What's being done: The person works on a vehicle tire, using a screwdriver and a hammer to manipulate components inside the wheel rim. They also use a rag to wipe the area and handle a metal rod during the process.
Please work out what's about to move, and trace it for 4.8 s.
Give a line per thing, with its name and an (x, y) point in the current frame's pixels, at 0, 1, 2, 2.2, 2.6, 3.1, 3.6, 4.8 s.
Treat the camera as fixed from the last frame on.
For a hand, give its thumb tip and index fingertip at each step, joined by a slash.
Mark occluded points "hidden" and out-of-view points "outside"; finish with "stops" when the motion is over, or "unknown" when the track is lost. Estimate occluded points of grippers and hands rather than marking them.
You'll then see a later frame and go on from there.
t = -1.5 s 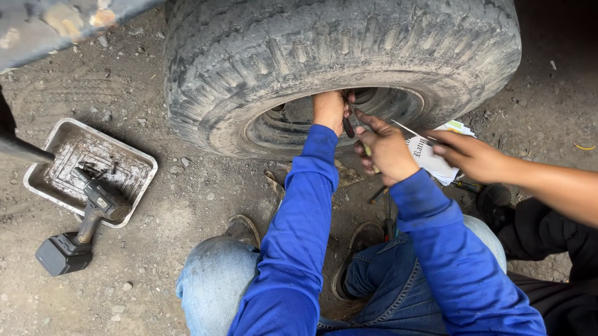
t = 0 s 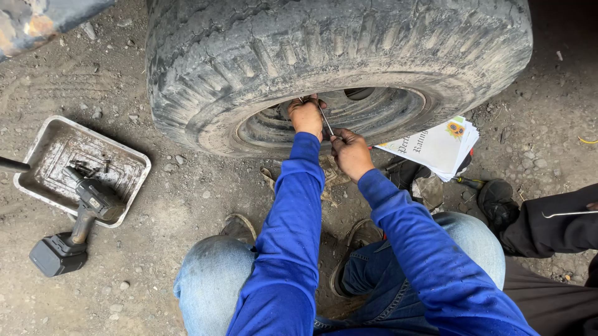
yellow-handled screwdriver: (330, 131) (344, 138) (346, 138) (345, 140) (346, 129) (348, 130) (350, 132) (347, 122)
hook pick with black and red handle: (303, 102) (325, 100) (327, 97) (325, 96) (326, 95) (325, 97) (328, 95) (319, 90)
left hand: (316, 92)/(323, 97) (328, 109)/(330, 112) (343, 102)/(343, 101) (338, 96)/(345, 95) (340, 95)/(346, 91) (341, 94)/(347, 90) (342, 92)/(349, 89) (340, 84)/(345, 86)
right hand: (332, 137)/(326, 134) (337, 142)/(336, 129) (343, 140)/(343, 135) (341, 140)/(342, 130) (347, 136)/(347, 128) (349, 135)/(348, 128) (348, 137)/(347, 128) (344, 137)/(348, 124)

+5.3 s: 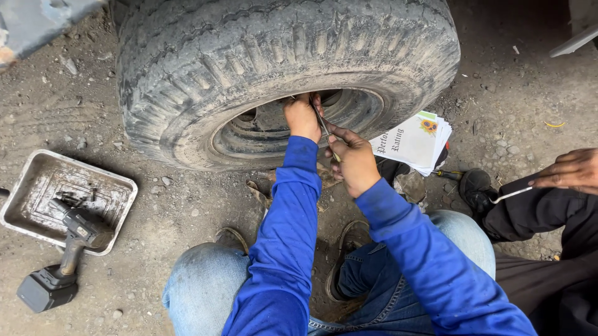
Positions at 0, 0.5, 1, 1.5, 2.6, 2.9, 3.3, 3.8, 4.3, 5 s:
yellow-handled screwdriver: (328, 135) (309, 129) (287, 134) (296, 156) (283, 179) (293, 213) (309, 267) outside (332, 167) (437, 242)
hook pick with black and red handle: hidden hidden hidden hidden (257, 135) (257, 128) (290, 216) hidden (320, 136) (297, 91)
left hand: (310, 89)/(316, 96) (300, 88)/(307, 95) (285, 90)/(294, 95) (286, 90)/(296, 96) (262, 124)/(267, 129) (265, 121)/(267, 126) (280, 155)/(262, 153) (242, 219)/(234, 224) (289, 142)/(287, 144) (290, 116)/(296, 109)
right hand: (330, 139)/(328, 129) (309, 142)/(309, 131) (301, 149)/(303, 131) (307, 139)/(304, 129) (280, 158)/(279, 154) (282, 169)/(287, 149) (343, 169)/(346, 170) (292, 216)/(300, 216) (320, 170)/(322, 174) (428, 269)/(436, 269)

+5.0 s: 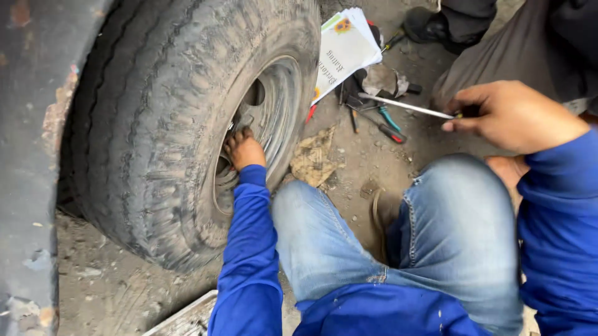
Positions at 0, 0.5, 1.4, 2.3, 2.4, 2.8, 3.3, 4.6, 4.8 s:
yellow-handled screwdriver: (425, 111) (358, 145) (251, 129) (246, 131) stops
hook pick with black and red handle: (229, 131) (233, 132) (241, 133) (238, 146) stops
yellowish cloth: hidden hidden hidden (406, 99) (408, 106) (356, 139) (331, 152) (376, 56) (376, 56)
left hand: (249, 141)/(248, 132) (249, 150)/(241, 143) (257, 147)/(244, 135) (266, 140)/(250, 127) (270, 138)/(255, 124) (345, 128)/(326, 122) (339, 131)/(330, 128) (294, 170)/(282, 163) (301, 178)/(289, 173)
right hand: (445, 130)/(451, 123) (359, 154)/(360, 149) (282, 149)/(271, 136) (418, 87)/(428, 81) (420, 99)/(429, 92) (374, 111)/(363, 126) (335, 150)/(336, 125) (343, 196)/(346, 193) (334, 214)/(337, 208)

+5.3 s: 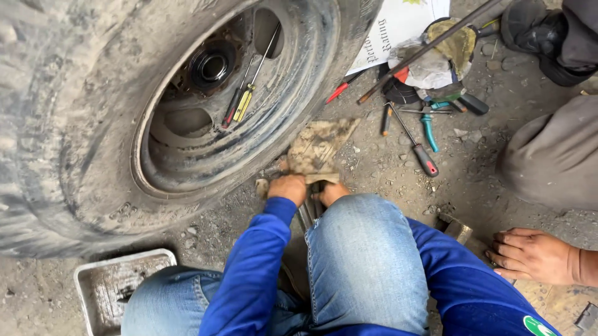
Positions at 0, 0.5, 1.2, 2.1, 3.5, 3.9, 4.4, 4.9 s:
ball-peen hammer with wooden handle: (318, 203) (325, 175) (458, 108) (446, 104) (475, 110) (459, 132) (413, 117) (445, 113)
dirty brown patterned rag: (316, 152) (289, 157) (286, 171) stops
teal-handled pliers: (428, 117) (428, 117) (428, 117) (428, 117) (454, 111) (447, 95) (403, 86) (390, 86)
left hand: (298, 185)/(298, 190) (284, 182)/(278, 187) (322, 166)/(300, 145) (285, 188)/(268, 170) (278, 180)/(260, 165) (270, 178)/(257, 163) (283, 187)/(267, 162) (289, 184)/(272, 167)
right hand: (309, 196)/(321, 192) (325, 184)/(325, 181) (453, 118)/(457, 110) (390, 187)/(369, 177) (465, 124)/(475, 120) (446, 109)/(454, 106) (406, 100)/(413, 100) (442, 117)/(448, 106)

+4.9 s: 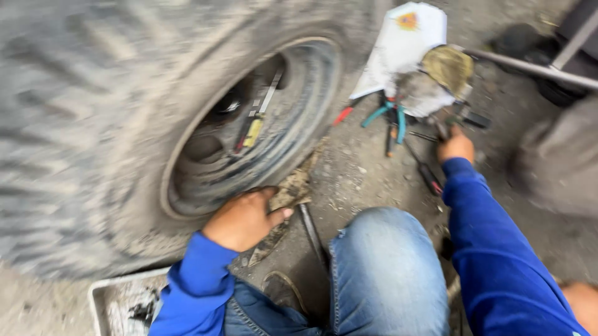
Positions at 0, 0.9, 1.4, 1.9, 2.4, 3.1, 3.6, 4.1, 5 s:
ball-peen hammer with wooden handle: (445, 135) (379, 160) (297, 135) (342, 160) (332, 167) (332, 167) (327, 168) (322, 169) (319, 162)
short thin metal rod: (423, 136) (379, 144) (258, 147) (238, 113) (235, 110) hidden hidden hidden hidden
left hand: (290, 211)/(274, 193) (310, 188)/(301, 178) (260, 151)/(268, 151) (269, 141)/(270, 124) (263, 134)/(264, 119) (257, 131)/(257, 118) (258, 131)/(258, 119) (256, 136)/(256, 124) (254, 134)/(255, 126)
right hand: (442, 140)/(447, 128) (379, 178)/(385, 166) (296, 154)/(308, 148) (327, 163)/(327, 161) (317, 163)/(329, 167) (318, 156)/(328, 156) (312, 159)/(327, 160) (319, 183)/(325, 160) (315, 176)/(326, 156)

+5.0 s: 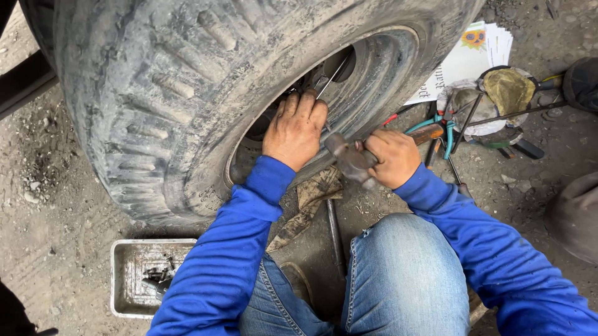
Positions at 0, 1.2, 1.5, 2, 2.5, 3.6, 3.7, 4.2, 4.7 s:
ball-peen hammer with wooden handle: (366, 158) (373, 165) (372, 168) (368, 158) (373, 176) (360, 169) (362, 172) (367, 171) (394, 153)
short thin metal rod: hidden hidden hidden hidden (310, 121) (295, 116) (294, 116) (296, 113) (319, 84)
left hand: (316, 117)/(317, 109) (318, 121)/(318, 112) (317, 119)/(318, 109) (317, 117)/(317, 114) (330, 150)/(327, 146) (318, 142)/(313, 137) (318, 143)/(313, 137) (321, 143)/(316, 139) (341, 111)/(338, 106)
right hand: (362, 171)/(374, 154) (365, 175)/(374, 161) (366, 160)/(377, 158) (364, 171)/(375, 157) (362, 179)/(379, 169) (356, 175)/(369, 165) (355, 174)/(370, 164) (360, 172)/(370, 165) (385, 148)/(396, 158)

